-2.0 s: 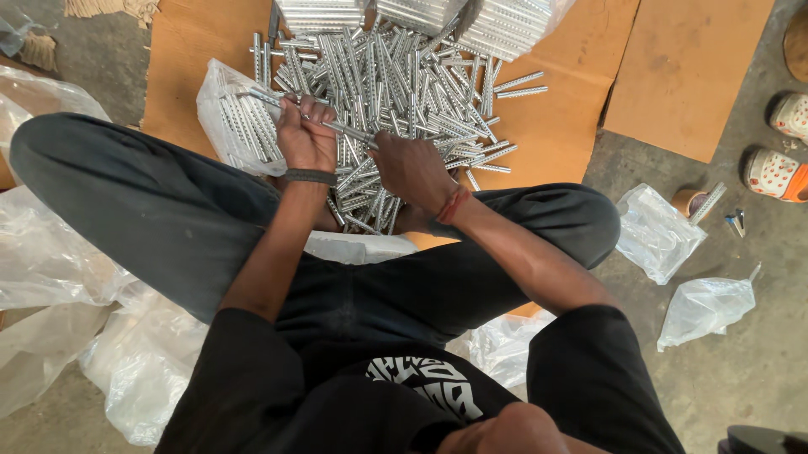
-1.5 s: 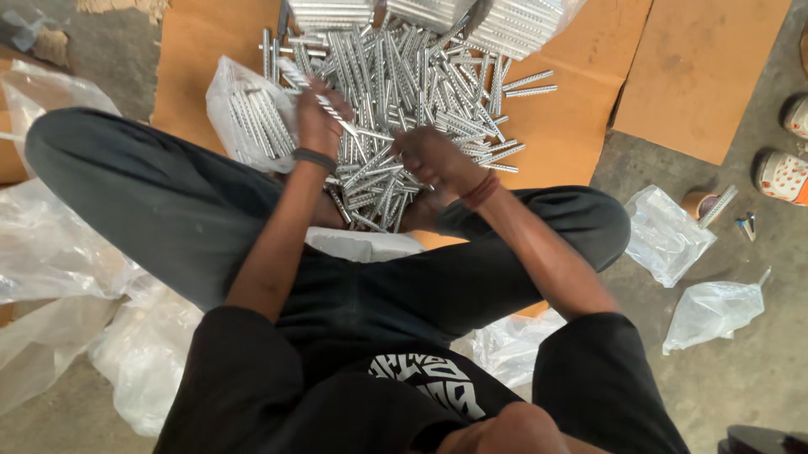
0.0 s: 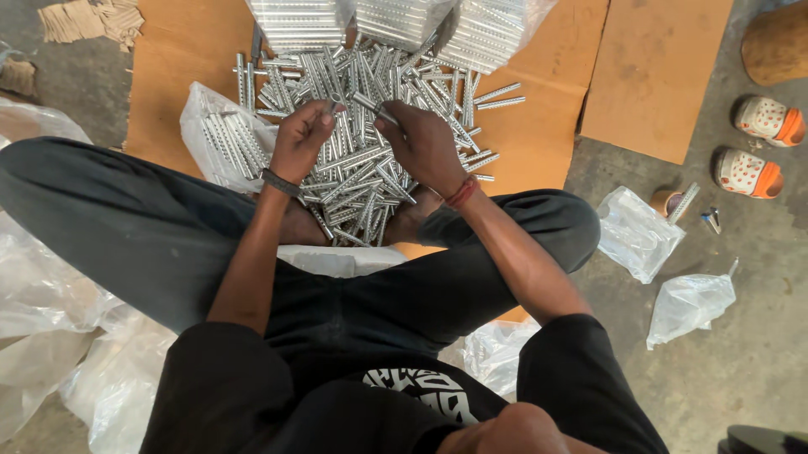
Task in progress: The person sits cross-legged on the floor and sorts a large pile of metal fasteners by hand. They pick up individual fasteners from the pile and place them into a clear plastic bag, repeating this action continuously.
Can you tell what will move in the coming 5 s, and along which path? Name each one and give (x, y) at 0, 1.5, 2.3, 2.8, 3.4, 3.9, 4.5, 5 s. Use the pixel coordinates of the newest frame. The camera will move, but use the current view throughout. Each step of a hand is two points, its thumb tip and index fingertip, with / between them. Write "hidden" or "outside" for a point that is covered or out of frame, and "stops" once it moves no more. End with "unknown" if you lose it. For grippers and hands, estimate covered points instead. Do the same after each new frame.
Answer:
slim metal hand tool: (379, 111) (398, 122) (384, 95) (350, 125) (354, 145) (373, 101) (381, 99) (388, 109)
ribbed silver metal rod: hidden hidden (302, 98) (270, 91) (296, 101) (256, 79) hidden hidden
left hand: (333, 118)/(342, 108) (246, 141)/(225, 141) (322, 92)/(314, 107) (229, 51)/(264, 84) (261, 49)/(282, 93) (256, 79)/(249, 64) (243, 84)/(238, 79) (206, 100)/(191, 93)
right hand: (377, 123)/(384, 115) (394, 128)/(417, 135) (383, 110)/(393, 107) (356, 131)/(374, 137) (345, 131)/(355, 161) (376, 104)/(397, 127) (382, 108)/(407, 125) (391, 118)/(415, 131)

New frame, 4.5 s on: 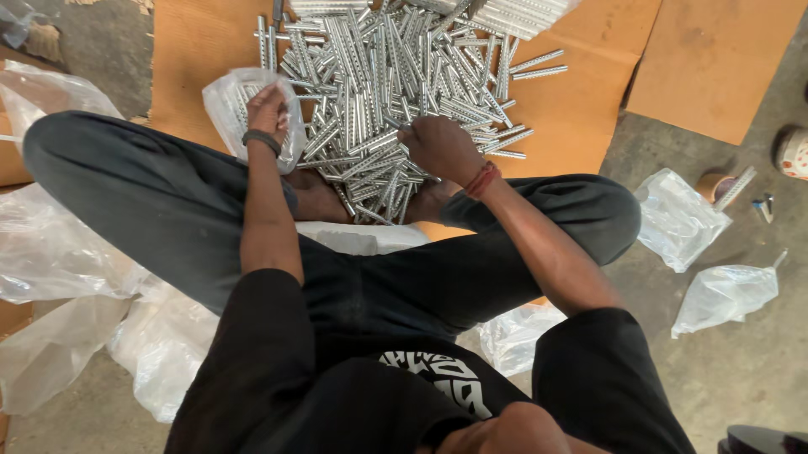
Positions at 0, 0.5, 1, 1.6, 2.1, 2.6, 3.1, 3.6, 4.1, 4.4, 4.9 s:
slim metal hand tool: (399, 125) (405, 134) (398, 148) (405, 111) (442, 122) (479, 112) (460, 109) (427, 127) (392, 156) (391, 148) (420, 115)
ribbed silver metal rod: hidden hidden (286, 122) (346, 99) (397, 128) (392, 128) hidden hidden hidden hidden hidden
ribbed silver metal rod: hidden hidden hidden hidden hidden hidden hidden (285, 111) (314, 114) (329, 119) (348, 98)
left hand: (280, 92)/(276, 86) (249, 105)/(236, 99) (261, 82)/(269, 84) (336, 67)/(358, 58) (415, 122)/(422, 115) (387, 129)/(393, 116) (255, 119)/(229, 114) (277, 94)/(289, 97) (279, 95)/(299, 100) (295, 101)/(317, 104) (328, 93)/(327, 85)
right hand: (400, 133)/(421, 145) (407, 142)/(428, 151) (402, 157)/(420, 163) (415, 130)/(419, 131) (446, 133)/(451, 121) (483, 112)/(500, 136) (469, 114)/(491, 130) (440, 133)/(459, 141) (395, 165)/(411, 164) (392, 161)/(404, 155) (430, 122)/(430, 149)

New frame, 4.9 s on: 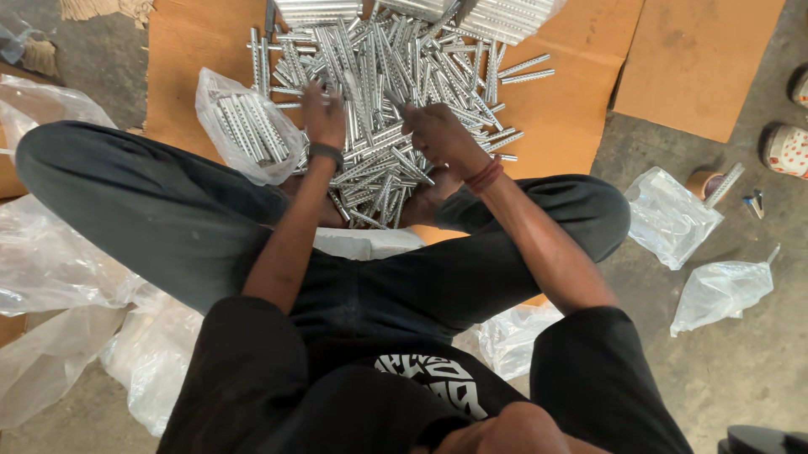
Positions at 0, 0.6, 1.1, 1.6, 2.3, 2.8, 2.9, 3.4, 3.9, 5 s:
slim metal hand tool: (398, 103) (382, 116) (387, 130) (368, 153) (371, 140) (378, 143) (376, 142) (383, 162) (384, 165) (388, 126)
ribbed silver metal rod: hidden hidden hidden (298, 96) (308, 99) (296, 92) (296, 93) (329, 103) (331, 103) hidden
left hand: (311, 88)/(310, 80) (278, 132)/(259, 125) (284, 129)/(268, 132) (268, 84)/(292, 87) (281, 85)/(299, 86) (268, 84)/(285, 85) (269, 83)/(286, 86) (304, 88)/(326, 96) (294, 76)/(317, 92) (260, 145)/(242, 146)
right hand: (408, 110)/(409, 136) (390, 119)/(396, 145) (395, 134)/(402, 155) (371, 160)/(387, 162) (369, 148)/(382, 143) (372, 149)/(385, 143) (371, 149)/(386, 145) (375, 147)/(377, 171) (380, 158)/(388, 184) (391, 130)/(397, 155)

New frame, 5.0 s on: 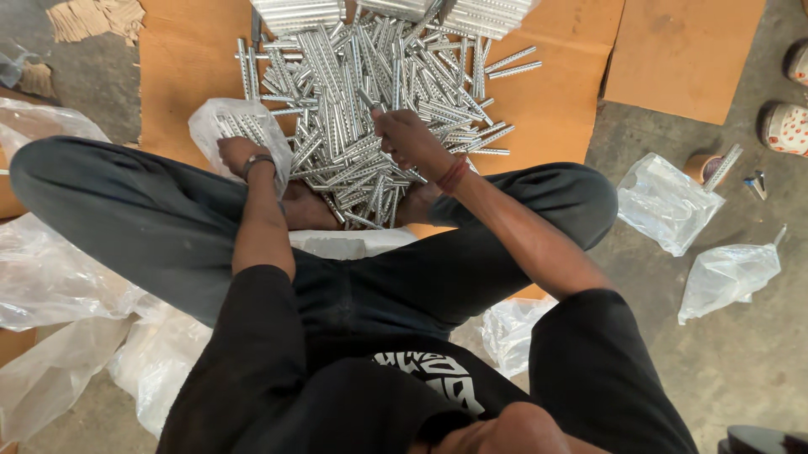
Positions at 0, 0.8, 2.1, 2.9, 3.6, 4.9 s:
slim metal hand tool: (371, 106) (349, 144) (378, 93) (373, 124) (377, 128) (402, 104)
ribbed silver metal rod: hidden hidden hidden (266, 108) (304, 83) hidden
left hand: (247, 142)/(228, 144) (240, 92)/(263, 95) (262, 122)/(235, 130) (239, 94)/(268, 100) (270, 66)/(291, 66) (272, 140)/(252, 146)
right hand: (374, 110)/(383, 137) (353, 152)/(371, 160) (386, 99)/(390, 126) (381, 133)/(398, 146) (380, 135)/(397, 146) (405, 100)/(406, 128)

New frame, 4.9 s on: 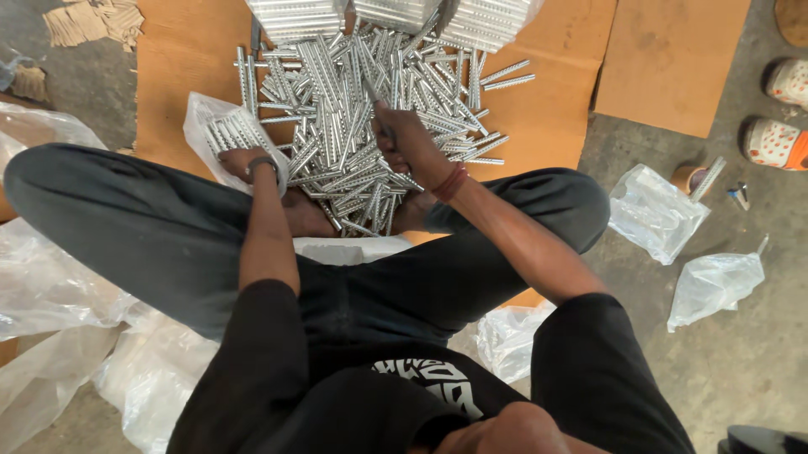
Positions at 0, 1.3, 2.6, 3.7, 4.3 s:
slim metal hand tool: (377, 107) (373, 91) (422, 102) (366, 102) (367, 136)
ribbed silver metal rod: hidden hidden hidden (318, 110) (324, 137)
left hand: (244, 145)/(222, 152) (337, 97)/(348, 106) (235, 132)/(233, 140) (311, 136)/(311, 106) (335, 145)/(333, 131)
right hand: (381, 103)/(383, 133) (379, 107)/(386, 99) (421, 107)/(436, 112) (371, 111)/(376, 101) (380, 143)/(380, 136)

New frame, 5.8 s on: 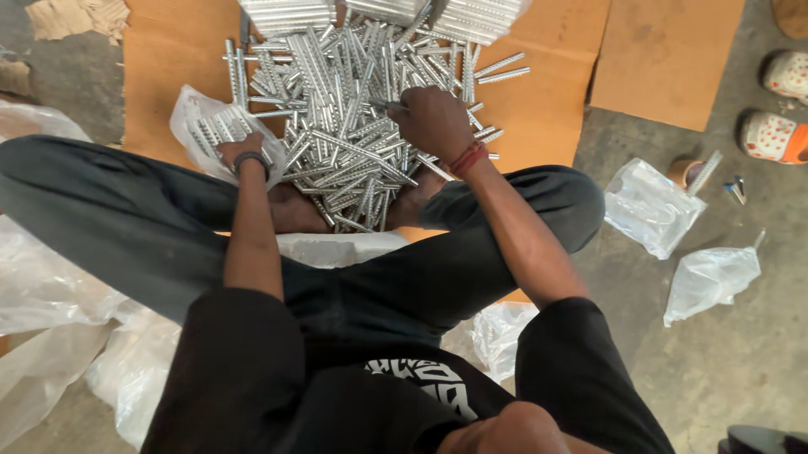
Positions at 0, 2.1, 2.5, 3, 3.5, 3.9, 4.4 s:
slim metal hand tool: (389, 106) (366, 107) (347, 115) (342, 125) (350, 88) (345, 92) (360, 125)
ribbed silver metal rod: hidden hidden hidden (247, 114) (301, 107) (298, 107) (318, 131)
left hand: (258, 132)/(225, 145) (240, 138)/(240, 139) (235, 140)/(232, 139) (257, 107)/(256, 107) (307, 100)/(319, 105) (309, 100)/(309, 99) (339, 126)/(327, 128)
right hand: (389, 110)/(411, 118) (370, 100)/(366, 127) (354, 122)/(358, 146) (346, 136)/(364, 148) (351, 102)/(359, 98) (352, 102)/(358, 94) (372, 129)/(385, 133)

